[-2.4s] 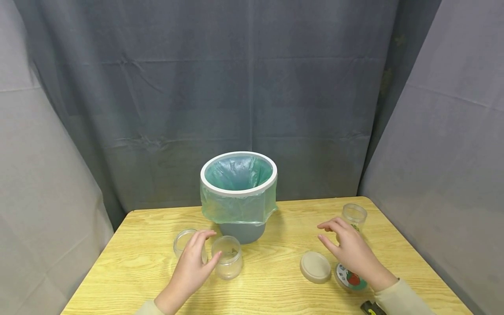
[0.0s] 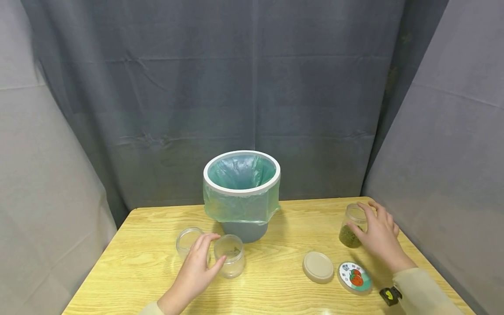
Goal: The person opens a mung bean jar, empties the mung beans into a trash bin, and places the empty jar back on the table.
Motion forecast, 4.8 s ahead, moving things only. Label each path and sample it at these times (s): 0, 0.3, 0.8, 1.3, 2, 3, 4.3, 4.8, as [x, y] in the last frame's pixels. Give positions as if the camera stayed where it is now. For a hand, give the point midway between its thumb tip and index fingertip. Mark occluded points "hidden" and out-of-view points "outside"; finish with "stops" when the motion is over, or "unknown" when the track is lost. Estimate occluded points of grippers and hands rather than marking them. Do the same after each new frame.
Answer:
clear plastic mung bean jar: [354, 227] [354, 227] [354, 227] [353, 227] [354, 227] [348, 219] [307, 202] [291, 205]
clear plastic screw lid: [358, 211] [358, 211] [358, 211] [357, 211] [357, 212] [354, 203] [314, 182] [296, 184]
left hand: [230, 244] [231, 246] [231, 246] [231, 247] [229, 241] [232, 224] [258, 207] [268, 207]
right hand: [356, 210] [355, 211] [355, 211] [358, 211] [360, 209] [355, 200] [315, 179] [298, 183]

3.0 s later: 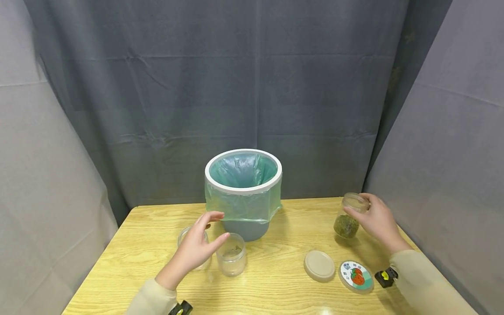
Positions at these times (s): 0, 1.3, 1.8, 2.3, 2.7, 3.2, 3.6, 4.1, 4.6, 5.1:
clear plastic mung bean jar: [350, 218] [310, 201] [294, 204] [282, 213] [275, 221] [272, 225] [273, 226] [274, 231] [273, 234] [273, 237]
clear plastic screw lid: [356, 202] [317, 181] [299, 183] [285, 192] [278, 199] [273, 202] [277, 208] [280, 214] [280, 218] [282, 220]
left hand: [234, 222] [260, 205] [270, 206] [280, 210] [285, 220] [284, 222] [284, 227] [287, 233] [286, 237] [285, 240]
right hand: [357, 199] [317, 178] [300, 182] [287, 190] [281, 198] [275, 202] [273, 205] [276, 212] [277, 214] [278, 215]

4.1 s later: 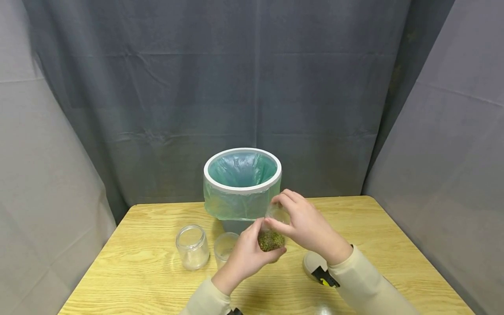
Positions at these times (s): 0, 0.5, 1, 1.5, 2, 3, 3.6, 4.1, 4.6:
clear plastic mung bean jar: [273, 231] [272, 234] [271, 237] [270, 248] [271, 250] [267, 242] stops
clear plastic screw lid: [279, 214] [279, 218] [281, 220] [281, 226] [282, 228] [280, 229] [280, 236] [283, 240] [284, 235]
left hand: [286, 233] [285, 237] [284, 240] [284, 249] [282, 251] [276, 245] stops
right hand: [275, 212] [276, 214] [278, 215] [277, 223] [276, 221] [281, 228] [283, 235] [287, 238] [284, 231]

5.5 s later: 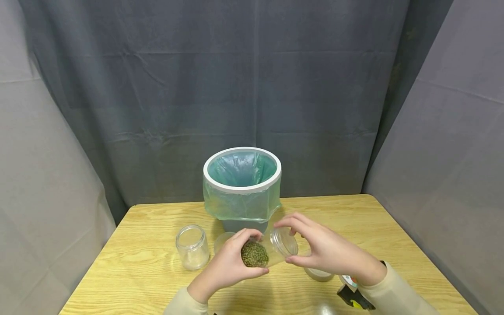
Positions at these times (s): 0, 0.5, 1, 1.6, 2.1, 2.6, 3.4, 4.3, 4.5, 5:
clear plastic mung bean jar: [267, 249] [267, 252] [268, 251] [266, 256] [260, 250] [256, 248] [251, 247] [253, 249] stops
clear plastic screw lid: [285, 242] [286, 245] [287, 243] [288, 249] [298, 237] [312, 249] [327, 286] [330, 298] stops
left hand: [273, 251] [274, 254] [274, 252] [273, 256] [269, 253] [266, 249] [262, 249] [264, 251] stops
right hand: [286, 241] [290, 248] [286, 240] [289, 249] [298, 235] [309, 246] [325, 287] [329, 298] stops

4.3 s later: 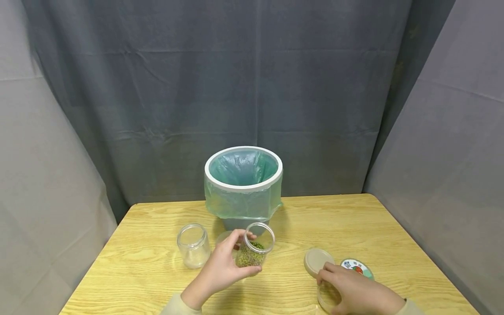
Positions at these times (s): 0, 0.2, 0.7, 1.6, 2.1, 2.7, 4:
clear plastic mung bean jar: [254, 248] [255, 248] [255, 249] [255, 249] [251, 245] [246, 239] [229, 222]
left hand: [266, 250] [266, 251] [266, 251] [266, 250] [264, 247] [257, 237] [239, 221]
right hand: [330, 297] [328, 297] [327, 296] [324, 282] [319, 255] [315, 227] [308, 188]

